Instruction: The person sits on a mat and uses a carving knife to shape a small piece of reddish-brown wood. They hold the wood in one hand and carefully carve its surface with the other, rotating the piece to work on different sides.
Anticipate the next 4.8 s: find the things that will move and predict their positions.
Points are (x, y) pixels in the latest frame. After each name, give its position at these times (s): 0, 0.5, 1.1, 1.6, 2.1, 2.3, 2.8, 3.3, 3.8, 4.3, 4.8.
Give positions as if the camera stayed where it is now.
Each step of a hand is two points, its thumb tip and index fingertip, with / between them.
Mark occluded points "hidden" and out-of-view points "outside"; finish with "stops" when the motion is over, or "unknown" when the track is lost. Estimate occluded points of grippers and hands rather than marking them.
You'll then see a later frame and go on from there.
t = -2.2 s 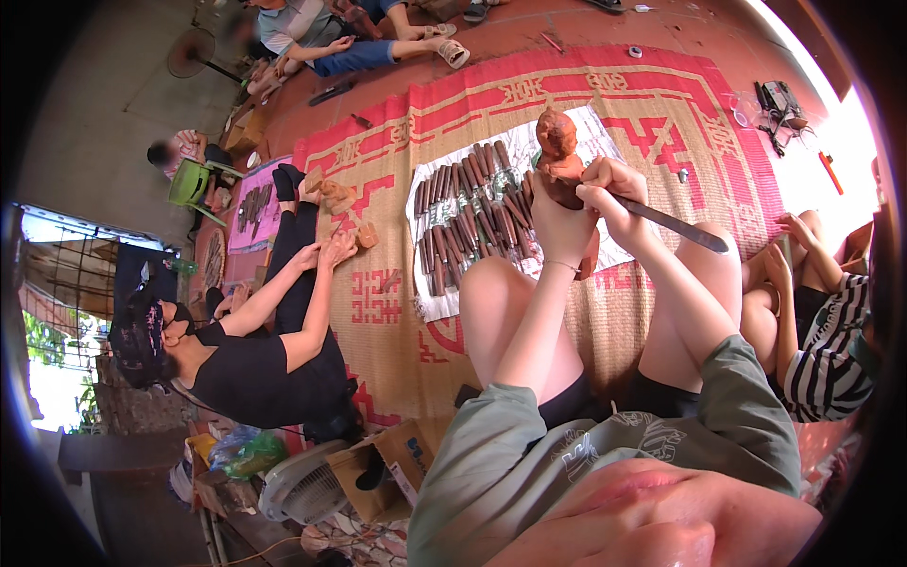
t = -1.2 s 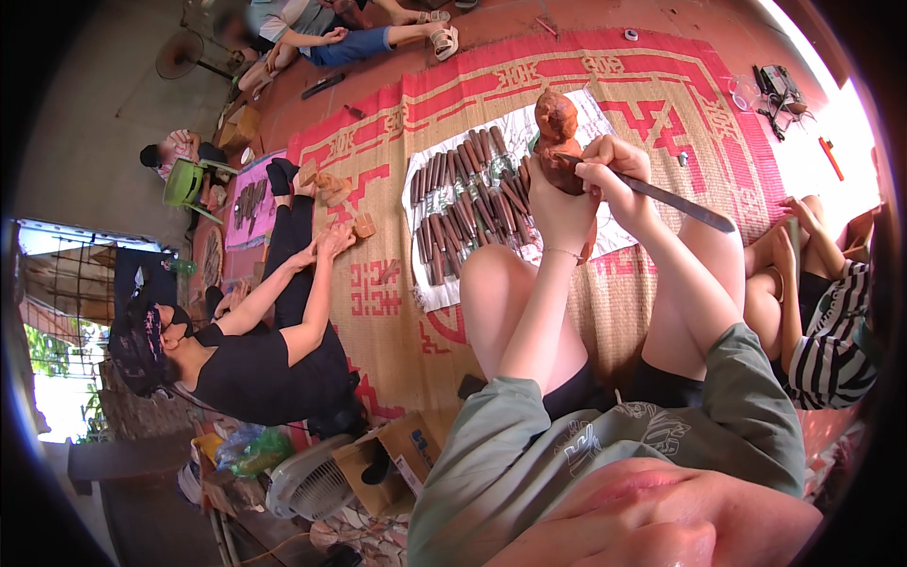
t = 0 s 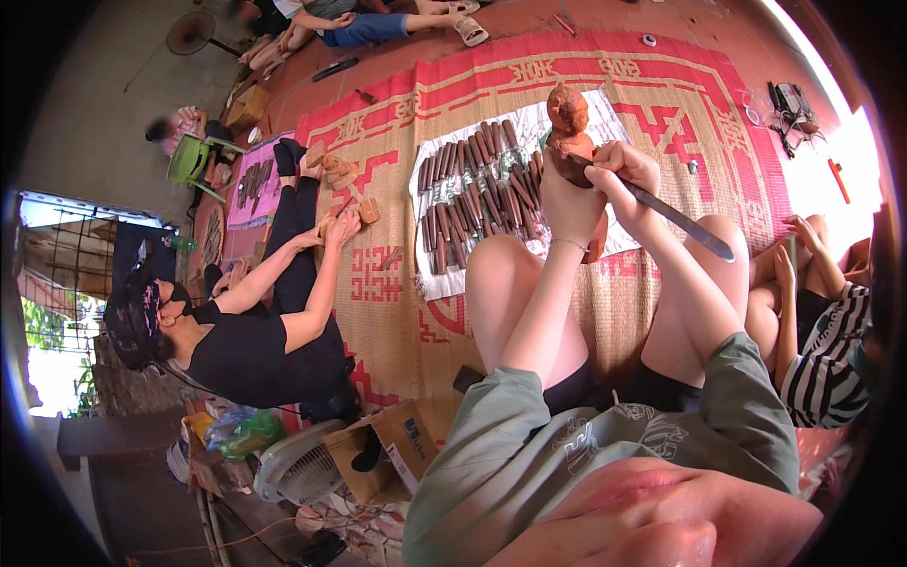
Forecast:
reddish-brown wooden figurine: (572, 153) (571, 154) (571, 153) (571, 155) (574, 157) (575, 153) (574, 154) (563, 157) (546, 158) stops
long dark metal carving knife: (655, 204) (653, 198) (649, 197) (652, 198) (654, 189) (653, 182) (651, 188) (640, 191) (627, 195) (640, 195) (643, 190)
left hand: (611, 173)/(572, 150) (611, 173)/(571, 153) (608, 171)/(571, 152) (610, 175)/(570, 153) (610, 174)/(573, 155) (611, 171)/(573, 154) (606, 172)/(569, 154) (601, 169)/(562, 151) (582, 162)/(550, 152) (589, 170)/(554, 155) (592, 171)/(557, 154)
right hand: (594, 167)/(611, 178) (592, 165)/(607, 176) (592, 164)/(608, 174) (594, 166)/(608, 177) (595, 163)/(611, 175) (596, 156)/(611, 167) (589, 155)/(604, 168) (580, 161)/(595, 173) (563, 165)/(579, 176) (570, 166)/(587, 176) (573, 164)/(591, 175)

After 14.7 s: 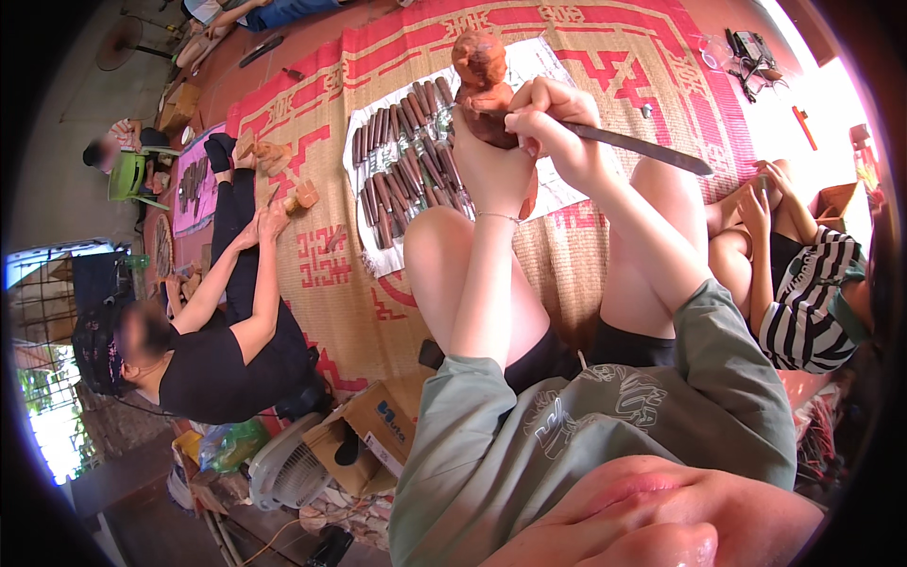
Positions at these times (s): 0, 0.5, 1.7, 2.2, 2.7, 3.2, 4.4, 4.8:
reddish-brown wooden figurine: (488, 111) (493, 109) (502, 112) stops
long dark metal carving knife: (595, 135) (604, 122) (615, 118) stops
right hand: (514, 115)/(541, 128) (524, 108)/(549, 121) (530, 110)/(535, 101) (527, 112)/(544, 110) (531, 106)/(548, 106) stops

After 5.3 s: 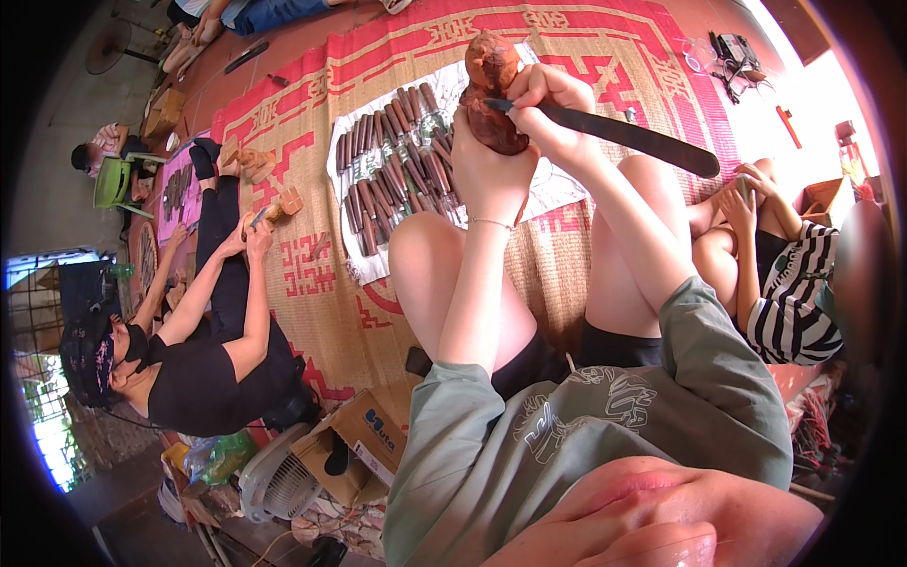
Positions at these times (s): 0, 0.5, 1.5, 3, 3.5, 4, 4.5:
long dark metal carving knife: (602, 128) (601, 132) (598, 134) (604, 127) (603, 138) (599, 152) (596, 168)
right hand: (517, 114)/(531, 112) (515, 114)/(532, 115) (511, 114)/(528, 117) (509, 116)/(525, 108) (510, 120)/(521, 119) (511, 127)/(528, 131) (506, 127)/(520, 128)

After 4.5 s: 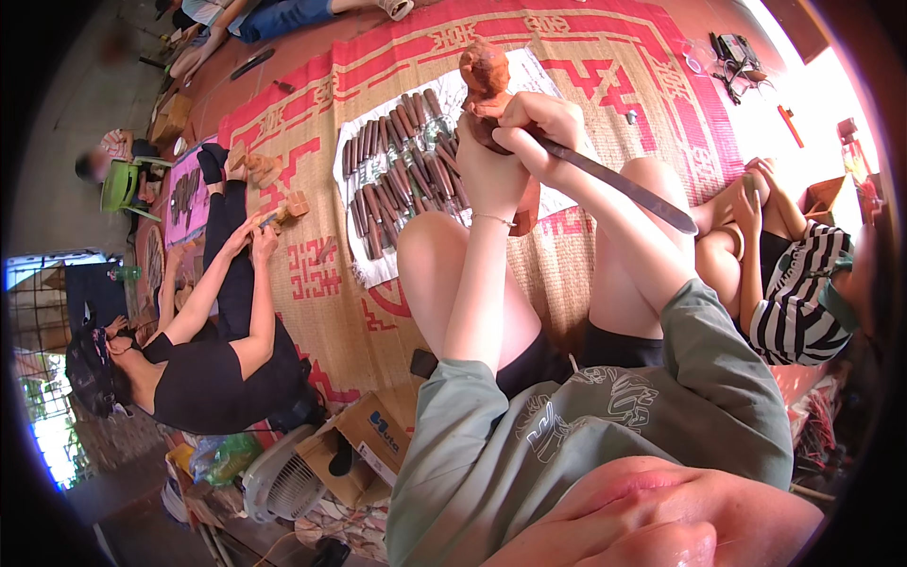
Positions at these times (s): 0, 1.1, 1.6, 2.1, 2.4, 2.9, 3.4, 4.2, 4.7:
reddish-brown wooden figurine: (489, 120) (491, 120) (492, 119) (497, 118) (500, 121) (504, 116) (517, 113) (497, 125) (496, 122)
long dark metal carving knife: (592, 169) (599, 160) (601, 162) (603, 148) (606, 148) (606, 157) (613, 168) (635, 97) (628, 119)
left hand: (537, 125)/(494, 106) (536, 128)/(496, 110) (538, 129)/(498, 111) (540, 134)/(496, 108) (544, 140)/(500, 113) (546, 127)/(507, 111) (559, 125)/(518, 110) (535, 147)/(496, 95) (539, 140)/(500, 91)
right hand: (504, 130)/(518, 131) (508, 119)/(521, 125) (510, 129)/(525, 136) (515, 117)/(525, 123) (518, 123)/(535, 129) (523, 122)/(539, 134) (536, 123)/(545, 128) (559, 80)/(561, 82) (552, 112)/(559, 105)

